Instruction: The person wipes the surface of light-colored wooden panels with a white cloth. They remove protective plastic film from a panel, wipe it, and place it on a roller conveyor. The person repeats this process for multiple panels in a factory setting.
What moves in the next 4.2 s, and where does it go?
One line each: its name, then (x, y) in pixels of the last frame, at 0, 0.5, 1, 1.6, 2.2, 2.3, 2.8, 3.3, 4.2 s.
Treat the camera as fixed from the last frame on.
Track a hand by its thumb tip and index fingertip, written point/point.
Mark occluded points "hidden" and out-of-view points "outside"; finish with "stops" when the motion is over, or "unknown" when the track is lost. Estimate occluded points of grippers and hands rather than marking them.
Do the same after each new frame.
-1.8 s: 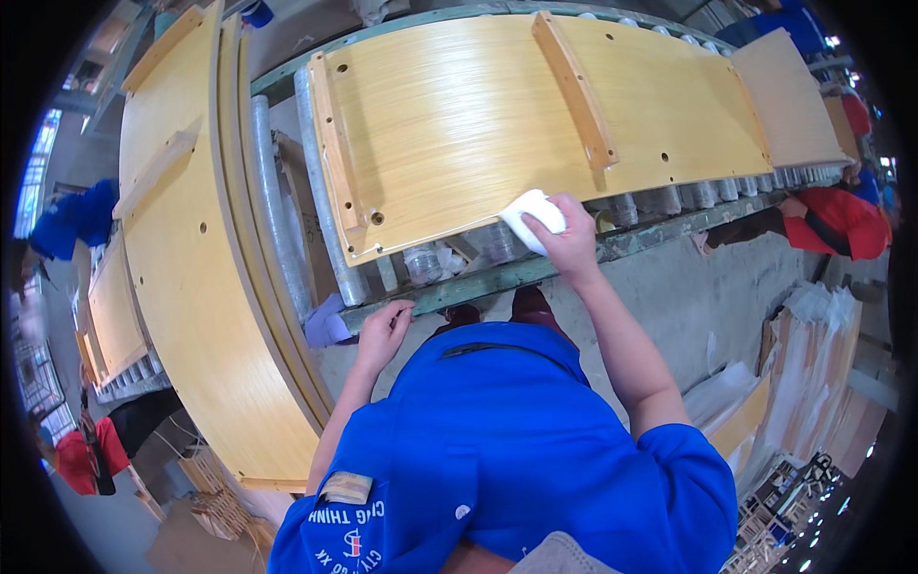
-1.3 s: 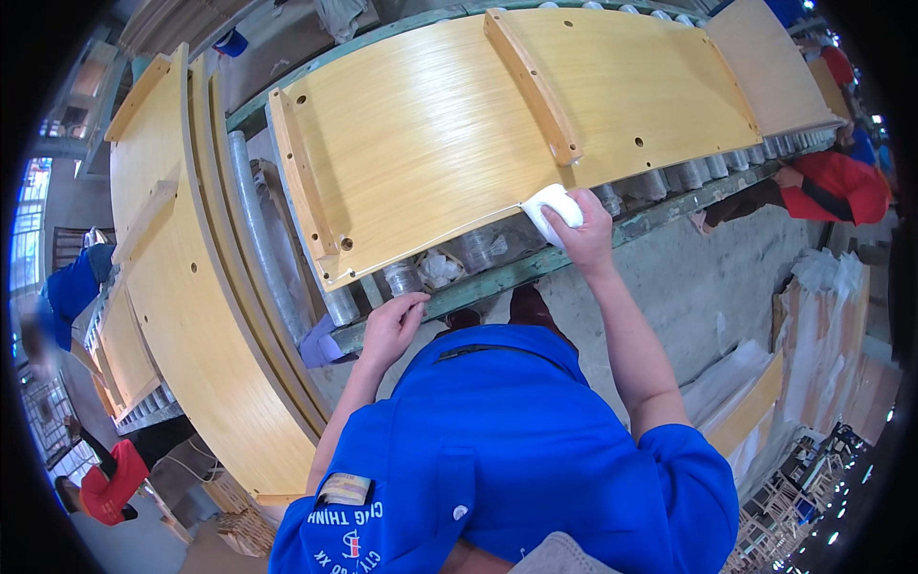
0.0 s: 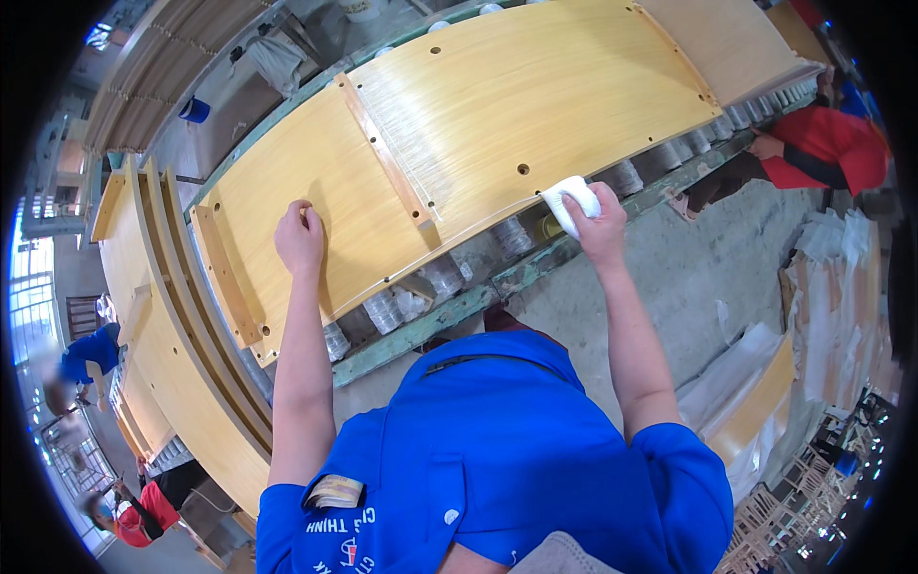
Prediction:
crumpled white glue bottle: (571, 204) (601, 188) (670, 154) (676, 150) (715, 133) (720, 132) (724, 130) (729, 133) (470, 142)
right hand: (566, 198)/(581, 197) (597, 180)/(610, 180) (669, 144)/(679, 151) (677, 140)/(685, 145) (719, 124)/(725, 131) (723, 123)/(729, 131) (727, 122)/(733, 129) (737, 125)/(740, 134) (488, 107)/(436, 112)

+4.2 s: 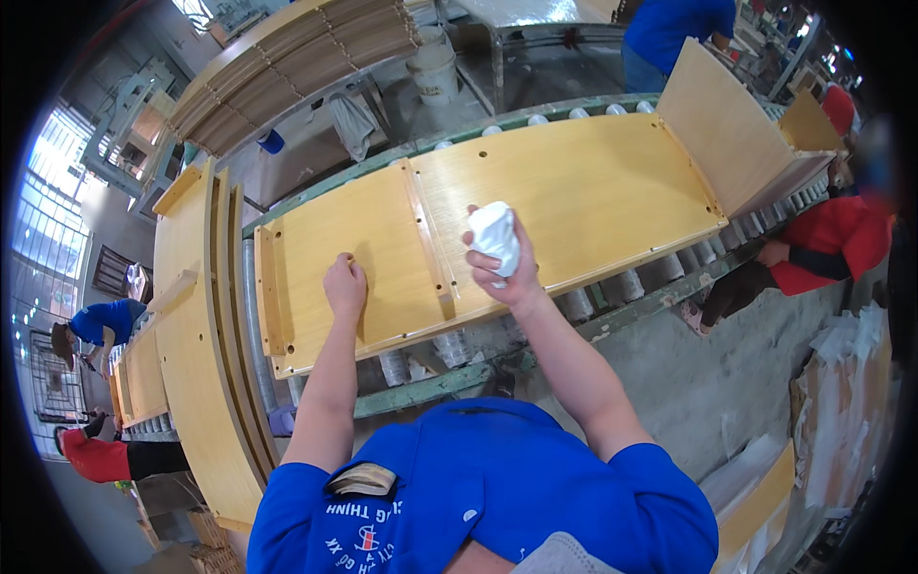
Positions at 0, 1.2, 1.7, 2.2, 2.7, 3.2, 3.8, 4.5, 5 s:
crumpled white glue bottle: (493, 237) (442, 223) (438, 225) (439, 224) (441, 226) (437, 225) stops
left hand: (354, 263)/(349, 258) (367, 263)/(362, 260) stops
right hand: (512, 211)/(472, 209) (466, 207)/(433, 206) stops

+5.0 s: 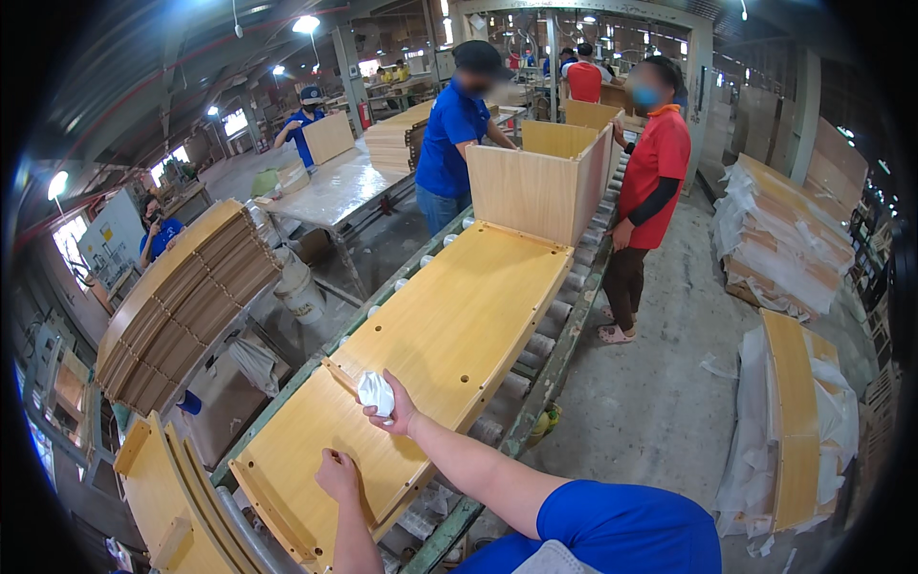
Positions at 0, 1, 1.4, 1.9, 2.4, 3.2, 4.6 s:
crumpled white glue bottle: (374, 393) (376, 392) (377, 392) (376, 392) (378, 392) (373, 393) (671, 471)
left hand: (339, 452)/(336, 456) (340, 452)/(338, 456) (340, 452)/(337, 455) (341, 452)/(339, 460) (343, 451)/(341, 461) (337, 451)/(337, 460) (574, 522)/(568, 519)
right hand: (385, 366)/(362, 382) (386, 367)/(363, 381) (387, 366)/(364, 382) (386, 366)/(363, 383) (387, 366)/(364, 383) (382, 366)/(360, 383) (691, 456)/(676, 458)

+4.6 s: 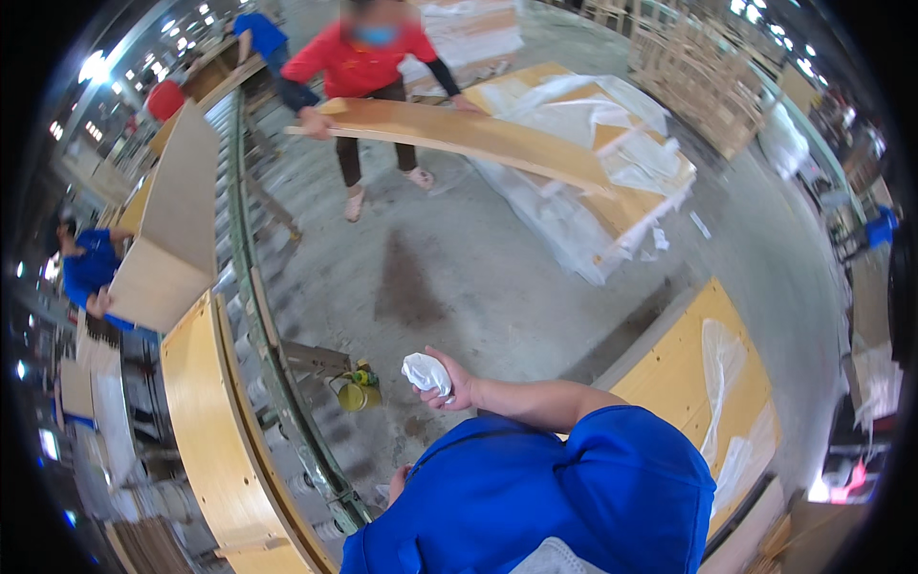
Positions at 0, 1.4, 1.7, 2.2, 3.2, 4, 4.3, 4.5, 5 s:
crumpled white glue bottle: (426, 375) (407, 449) (465, 377) (571, 288) (612, 187) stops
left hand: (420, 470)/(417, 469) (407, 443)/(413, 433) (462, 387)/(470, 383) (531, 284)/(534, 284) (534, 147)/(533, 152) (577, 119)/(572, 108) (575, 116)/(570, 107) stops
right hand: (426, 348)/(409, 371) (404, 442)/(400, 432) (458, 397)/(453, 375) (564, 289)/(563, 280) (609, 181)/(616, 183) (617, 203)/(626, 207) (644, 164)/(643, 168) (647, 133)/(646, 139) (631, 93)/(628, 93)

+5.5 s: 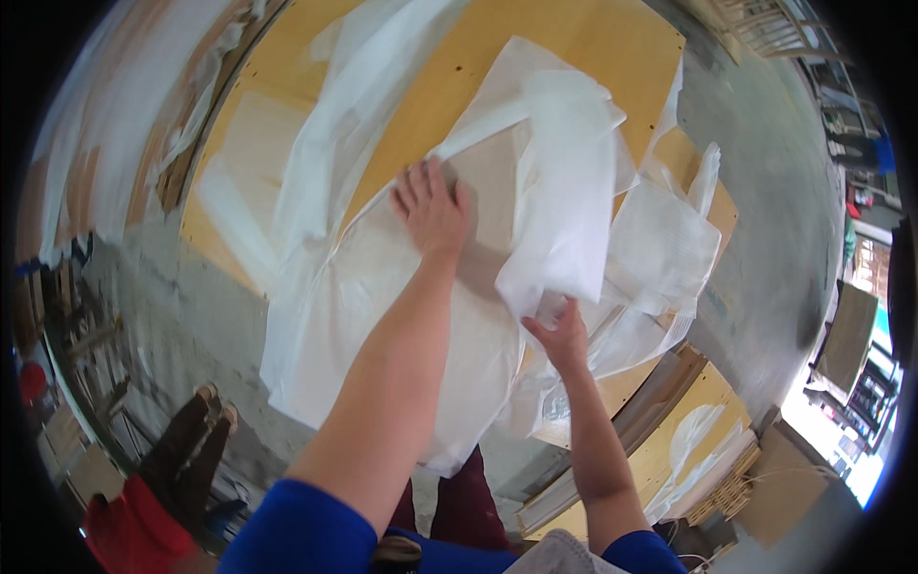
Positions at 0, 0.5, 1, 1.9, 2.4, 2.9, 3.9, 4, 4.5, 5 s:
small white foam sheet: (562, 201) (575, 310) (517, 319) hidden hidden hidden hidden hidden hidden hidden
large white foam sheet: (416, 287) (416, 287) (416, 287) (423, 425) (392, 445) (392, 460) (400, 454) (393, 450) (396, 454) (401, 447)
left hand: (456, 184)/(428, 157) (442, 387)/(439, 379) (357, 379)/(352, 370) (421, 507)/(426, 489) (375, 482)/(401, 475) (357, 476)/(354, 461) (343, 435)/(366, 438) (344, 430)/(361, 436) (338, 428)/(364, 429) (355, 427)/(376, 429)
right hand: (529, 316)/(557, 293) (531, 396)/(521, 390) (530, 343)/(559, 316) (461, 475)/(449, 469) (399, 510)/(395, 490) (492, 463)/(495, 455) (306, 404)/(289, 389) (301, 396)/(287, 376) (275, 390)/(265, 370) (303, 386)/(293, 373)

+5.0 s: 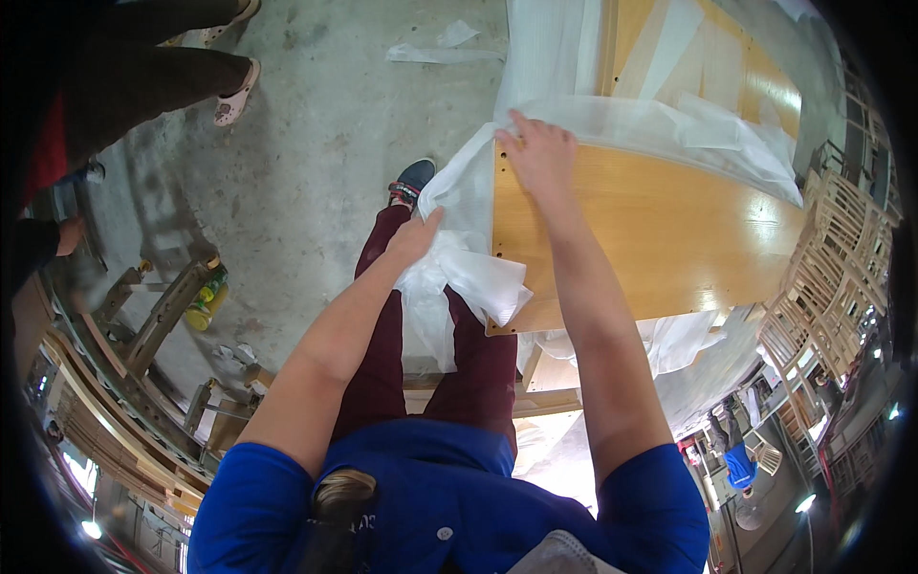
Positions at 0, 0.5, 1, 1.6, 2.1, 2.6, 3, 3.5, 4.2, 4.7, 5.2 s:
large white foam sheet: (459, 273) (456, 271) (466, 291) (467, 272) (468, 283) (476, 286) (476, 286) (482, 297) (461, 285) (494, 319) (483, 312)
flat wooden panel with drilled holes: (653, 230) (653, 230) (653, 230) (636, 243) (636, 248) (623, 249) (621, 244) (606, 253) (633, 252) (636, 274) (599, 253)
left hand: (440, 210)/(423, 226) (445, 209)/(420, 225) (465, 214)/(456, 226) (468, 189)/(459, 190) (480, 212)/(484, 217) (486, 180)/(472, 151) (512, 161)/(500, 132) (469, 277)/(454, 225) (466, 241)/(464, 220) (499, 258)/(524, 252) (474, 248)/(495, 264)
right hand: (509, 138)/(520, 118) (486, 146)/(487, 134) (478, 153)/(478, 142) (476, 162)/(476, 155) (476, 165)/(474, 159) (518, 336)/(514, 333) (516, 326)/(500, 322) (526, 341)/(513, 337) (535, 367)/(522, 347) (549, 375)/(528, 357) (544, 358)/(525, 336)

